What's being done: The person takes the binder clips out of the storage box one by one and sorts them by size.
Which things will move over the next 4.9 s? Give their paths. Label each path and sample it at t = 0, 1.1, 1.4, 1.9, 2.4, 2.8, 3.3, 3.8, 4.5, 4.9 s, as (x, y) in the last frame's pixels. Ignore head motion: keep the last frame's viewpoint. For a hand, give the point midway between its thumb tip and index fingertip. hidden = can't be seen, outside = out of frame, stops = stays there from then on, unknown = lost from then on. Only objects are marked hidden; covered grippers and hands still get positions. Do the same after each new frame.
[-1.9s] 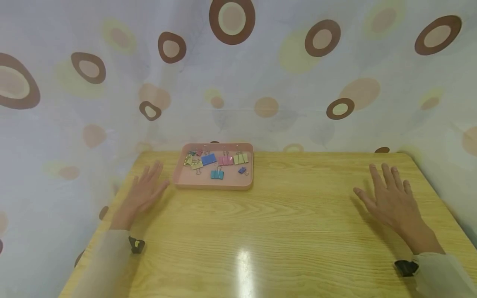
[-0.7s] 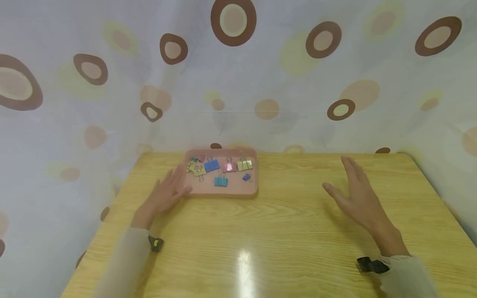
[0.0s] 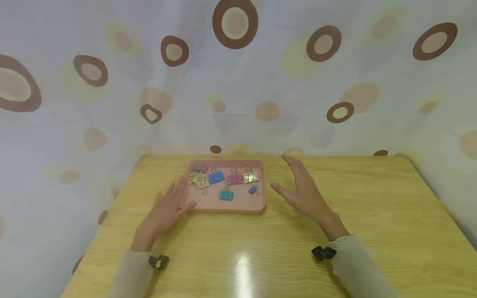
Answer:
large pale yellow binder clip: (251, 177) (251, 177) (250, 178) (250, 180) (247, 180) (248, 179) (253, 175) (266, 172) (280, 168) (289, 168)
right hand: (282, 169) (253, 170) (250, 172) (249, 177) (246, 174) (250, 175) (256, 172) (270, 168) (286, 165) (295, 165)

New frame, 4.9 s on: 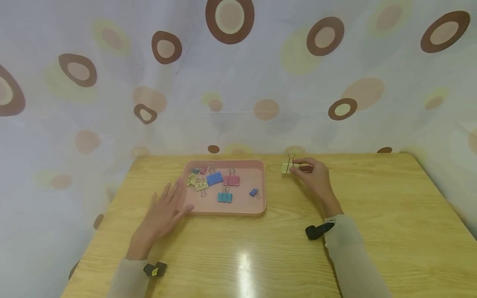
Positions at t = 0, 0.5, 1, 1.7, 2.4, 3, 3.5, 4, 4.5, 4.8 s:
large pale yellow binder clip: (289, 168) (294, 171) (297, 172) stops
right hand: (295, 165) (300, 167) (304, 168) (304, 165) (299, 160) (277, 165) (255, 169) (240, 173) (239, 177) (237, 178)

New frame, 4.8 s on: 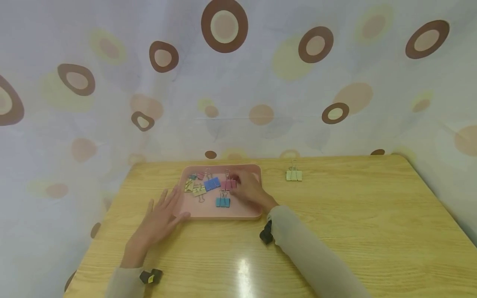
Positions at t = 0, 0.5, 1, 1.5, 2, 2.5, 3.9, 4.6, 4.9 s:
large pink binder clip: (229, 185) (228, 186) (228, 182) (229, 181) (234, 182) (240, 183) (273, 177) (295, 170) (303, 171)
right hand: (234, 182) (234, 184) (235, 181) (235, 179) (241, 179) (247, 180) (280, 174) (302, 167) (310, 167)

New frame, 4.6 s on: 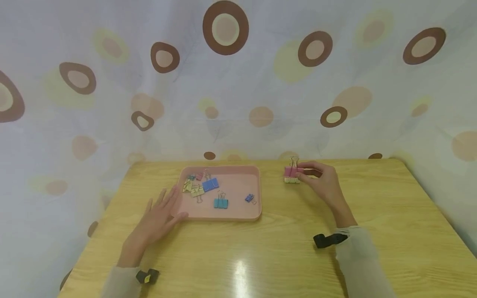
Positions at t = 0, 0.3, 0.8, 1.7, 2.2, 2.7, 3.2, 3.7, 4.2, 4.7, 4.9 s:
large pink binder clip: (293, 172) (301, 173) (311, 174) (313, 177) stops
right hand: (300, 169) (308, 170) (318, 171) (320, 174) (321, 173) (321, 173) (319, 168) (304, 169) (283, 173) (261, 178) (249, 177)

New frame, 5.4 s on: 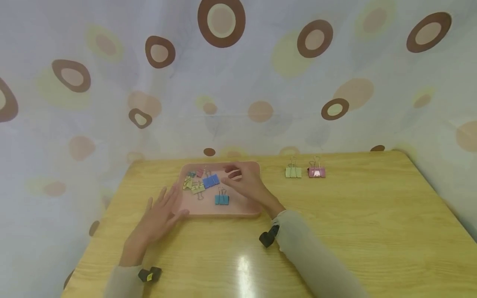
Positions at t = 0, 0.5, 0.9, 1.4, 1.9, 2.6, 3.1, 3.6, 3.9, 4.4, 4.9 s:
large blue binder clip: (211, 181) (211, 181) (210, 181) (210, 181) (214, 180) (224, 178) (241, 188) (258, 189) (266, 189) (278, 183) (298, 174)
right hand: (228, 173) (220, 172) (218, 176) (218, 179) (221, 179) (231, 176) (248, 185) (265, 187) (272, 186) (285, 179) (306, 172)

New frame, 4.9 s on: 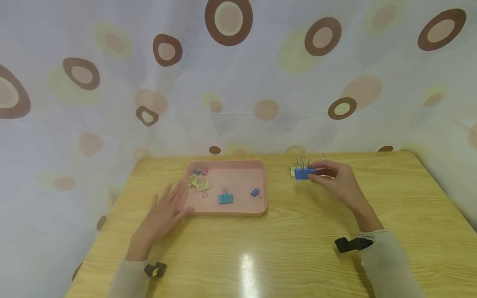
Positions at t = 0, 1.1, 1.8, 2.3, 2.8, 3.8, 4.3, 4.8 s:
large blue binder clip: (304, 174) (349, 167) (346, 171) stops
right hand: (311, 171) (355, 165) (351, 167) (353, 168) (360, 162) (327, 160) (299, 170) (278, 177)

